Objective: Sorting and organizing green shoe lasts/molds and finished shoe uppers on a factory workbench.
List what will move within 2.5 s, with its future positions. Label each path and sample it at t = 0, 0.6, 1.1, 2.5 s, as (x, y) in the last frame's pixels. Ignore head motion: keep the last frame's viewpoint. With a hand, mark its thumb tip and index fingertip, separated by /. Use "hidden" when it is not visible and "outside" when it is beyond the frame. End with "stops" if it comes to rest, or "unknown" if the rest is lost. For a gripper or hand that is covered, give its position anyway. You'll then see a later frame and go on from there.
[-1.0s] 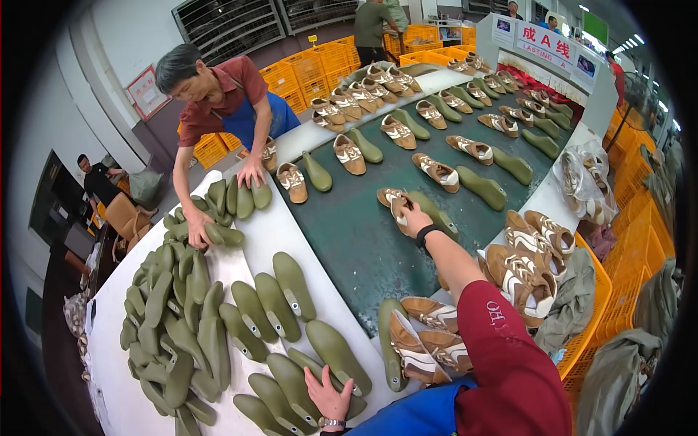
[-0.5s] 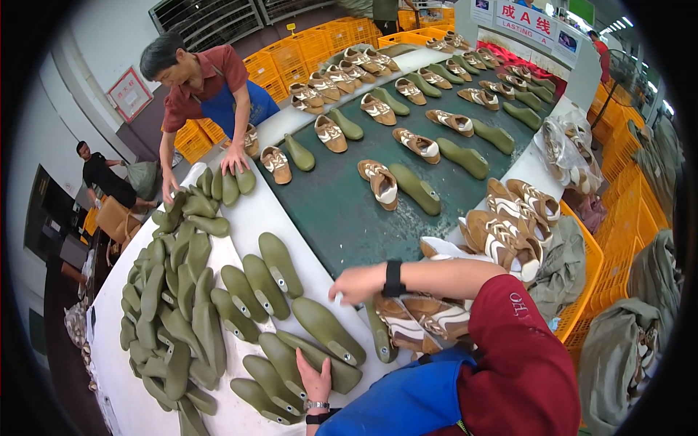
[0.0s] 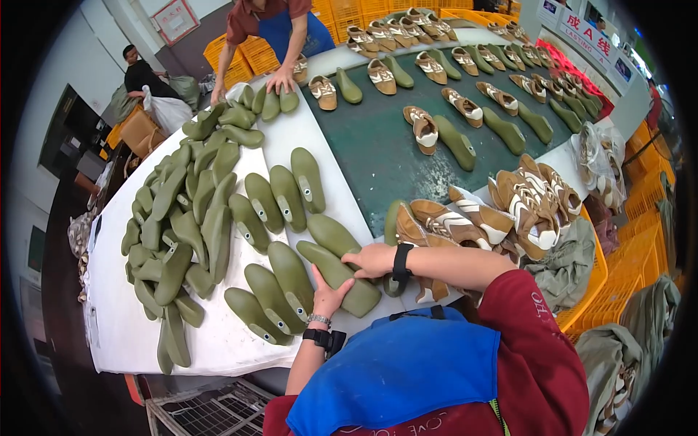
green shoe last: (339, 241) (361, 228) (397, 159) (401, 156)
left hand: (351, 282)/(311, 264) (352, 276)/(335, 263) (352, 283)/(335, 268) (353, 272)/(337, 259)
right hand: (356, 277)/(344, 260) (369, 211)/(370, 209) (404, 167)/(400, 160) (421, 273)/(422, 247)

